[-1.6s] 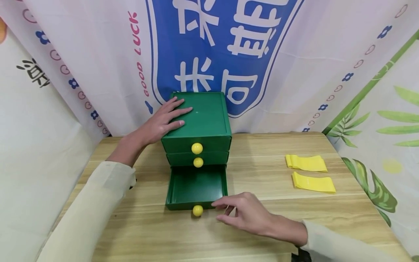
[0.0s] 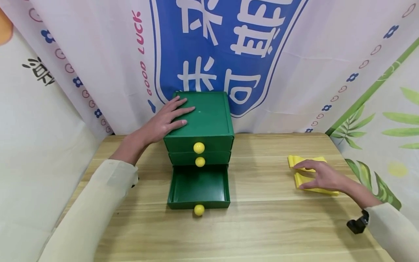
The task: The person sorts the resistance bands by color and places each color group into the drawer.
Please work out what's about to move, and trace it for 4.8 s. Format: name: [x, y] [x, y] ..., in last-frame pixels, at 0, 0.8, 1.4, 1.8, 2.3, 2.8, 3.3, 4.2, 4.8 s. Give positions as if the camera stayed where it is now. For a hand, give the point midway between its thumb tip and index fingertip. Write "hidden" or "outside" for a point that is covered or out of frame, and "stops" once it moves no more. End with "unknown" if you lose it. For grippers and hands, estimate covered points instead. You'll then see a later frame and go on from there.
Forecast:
yellow resistance band: [314, 186] [306, 181] [308, 185] [299, 182] [287, 176] [264, 175] [243, 171] [213, 184] [201, 190]
right hand: [289, 178] [288, 182] [289, 173] [291, 166] [280, 163] [258, 162] [236, 159] [206, 177] [191, 185]

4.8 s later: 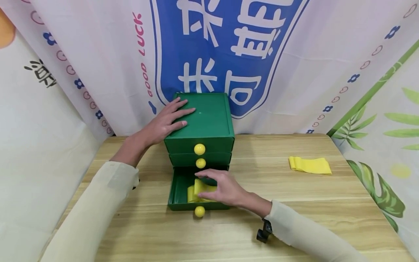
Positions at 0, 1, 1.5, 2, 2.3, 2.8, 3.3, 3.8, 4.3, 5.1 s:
yellow resistance band: [310, 165] [310, 165] [310, 165] [310, 165] [310, 165] [301, 165] [299, 164] [299, 164] [302, 168] [287, 164]
right hand: [192, 186] [236, 184] [260, 173] [276, 166] [282, 165] [286, 166] [285, 164] [284, 164] [284, 159] [285, 153]

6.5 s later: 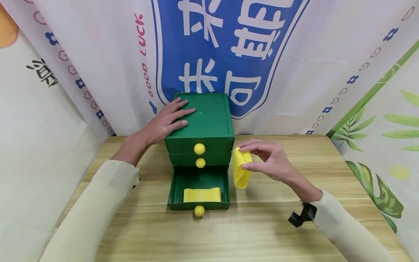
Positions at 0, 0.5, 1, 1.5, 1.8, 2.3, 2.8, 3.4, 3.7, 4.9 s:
yellow resistance band: [242, 168] [220, 176] [211, 184] [202, 186] [197, 192] stops
green drawer with yellow knob: [199, 191] [199, 191] [199, 191] [199, 191] [199, 191] [199, 191] [199, 191] [199, 192] [200, 191] [201, 182]
right hand: [236, 159] [214, 169] [200, 182] [192, 188] [191, 189] [197, 196] [197, 212] [193, 216] [193, 213] [195, 197]

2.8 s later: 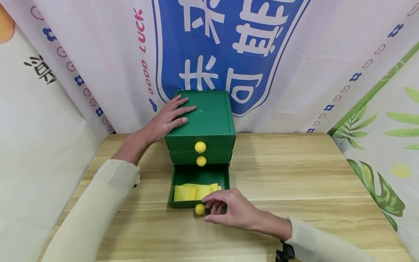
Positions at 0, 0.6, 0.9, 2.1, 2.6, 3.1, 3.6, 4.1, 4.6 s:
green drawer with yellow knob: [200, 190] [200, 190] [200, 189] [201, 181] [201, 177] [202, 174] [201, 171] stops
right hand: [198, 211] [194, 214] [194, 211] [196, 196] [196, 187] [197, 181] [198, 176] stops

